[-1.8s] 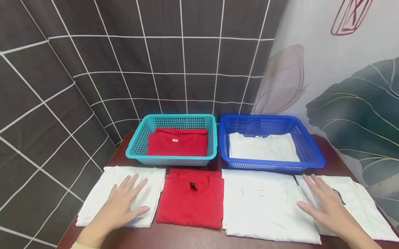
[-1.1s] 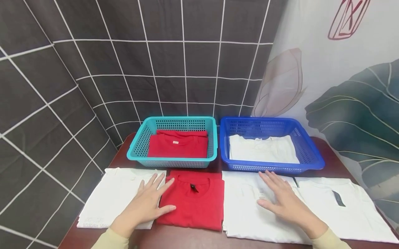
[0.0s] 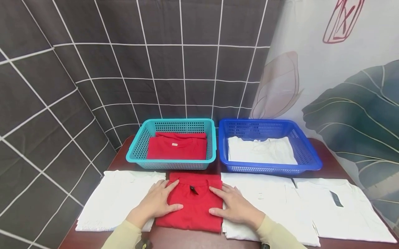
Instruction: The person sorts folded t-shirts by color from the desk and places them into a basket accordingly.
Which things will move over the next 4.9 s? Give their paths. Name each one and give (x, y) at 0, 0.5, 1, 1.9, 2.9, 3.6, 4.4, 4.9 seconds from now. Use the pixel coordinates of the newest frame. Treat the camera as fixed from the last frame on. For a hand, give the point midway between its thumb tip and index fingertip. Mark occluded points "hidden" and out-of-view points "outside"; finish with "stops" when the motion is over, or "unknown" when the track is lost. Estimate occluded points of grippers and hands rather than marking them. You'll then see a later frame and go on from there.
folded red t-shirt with black tag: (191, 203) (191, 203) (191, 205) (193, 198) (186, 145) (183, 141) (179, 146) (178, 147)
left hand: (182, 195) (182, 195) (181, 193) (177, 185) (169, 136) (172, 130) (169, 136) (167, 138)
right hand: (213, 200) (212, 195) (210, 194) (217, 187) (207, 132) (201, 128) (192, 137) (191, 138)

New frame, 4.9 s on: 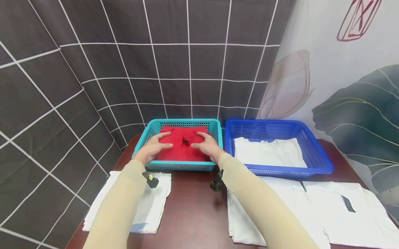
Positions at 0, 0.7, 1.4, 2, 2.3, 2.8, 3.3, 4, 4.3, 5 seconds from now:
folded plain white t-shirt: (271, 211) (271, 211) (271, 211) (269, 209) (267, 209) (249, 212) (228, 208) stops
left hand: (173, 138) (174, 141) (227, 190) (262, 216) (261, 217) (242, 218) (219, 215) (208, 199) (203, 192) (206, 195)
right hand: (196, 138) (196, 134) (264, 172) (273, 203) (272, 206) (254, 205) (231, 202) (249, 192) (264, 189) (259, 194)

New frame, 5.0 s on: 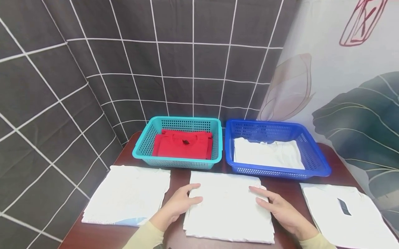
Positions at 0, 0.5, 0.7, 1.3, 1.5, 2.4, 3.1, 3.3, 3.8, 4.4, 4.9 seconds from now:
folded plain white t-shirt: (228, 207) (228, 207) (228, 206) (230, 204) (232, 204) (252, 168) (269, 144) (272, 138) (270, 141) (269, 144) (270, 151)
left hand: (204, 193) (207, 199) (205, 199) (205, 196) (205, 196) (227, 157) (247, 132) (251, 127) (252, 133) (253, 138) (256, 143)
right hand: (257, 194) (252, 198) (252, 198) (258, 196) (261, 196) (284, 159) (297, 134) (300, 128) (296, 132) (294, 139) (296, 140)

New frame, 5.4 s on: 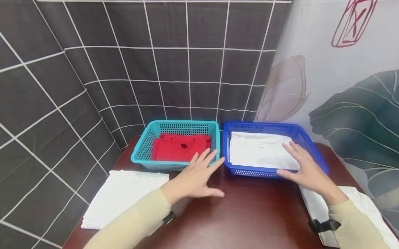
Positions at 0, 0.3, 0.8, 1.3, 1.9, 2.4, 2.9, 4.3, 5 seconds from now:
folded white t-shirt with blue print: (125, 197) (125, 197) (131, 200) (132, 200) (144, 204) (154, 206) (164, 208) (225, 207) (226, 207)
left hand: (228, 177) (192, 206) (141, 203) (141, 205) (155, 210) (171, 212) (182, 212) (238, 207) (201, 194)
right hand: (283, 159) (250, 187) (205, 205) (197, 202) (194, 203) (179, 209) (185, 210) (248, 206) (256, 195)

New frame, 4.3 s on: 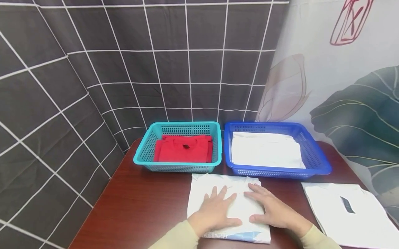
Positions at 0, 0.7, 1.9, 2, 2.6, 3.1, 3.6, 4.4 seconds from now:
folded white t-shirt with blue print: (228, 207) (228, 207) (231, 207) (233, 205) (243, 180) (255, 154) (268, 138) (267, 143)
left hand: (241, 207) (204, 195) (209, 197) (210, 196) (221, 172) (234, 146) (248, 129) (251, 136)
right hand: (251, 205) (259, 194) (255, 199) (258, 199) (269, 175) (281, 151) (293, 129) (289, 133)

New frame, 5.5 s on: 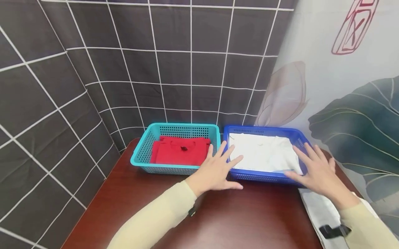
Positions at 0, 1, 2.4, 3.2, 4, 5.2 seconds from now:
folded white t-shirt with dark label: (328, 216) hidden (281, 214) (254, 212) (222, 208) (219, 208)
left hand: (246, 172) (226, 214) (264, 216) (236, 215) unknown

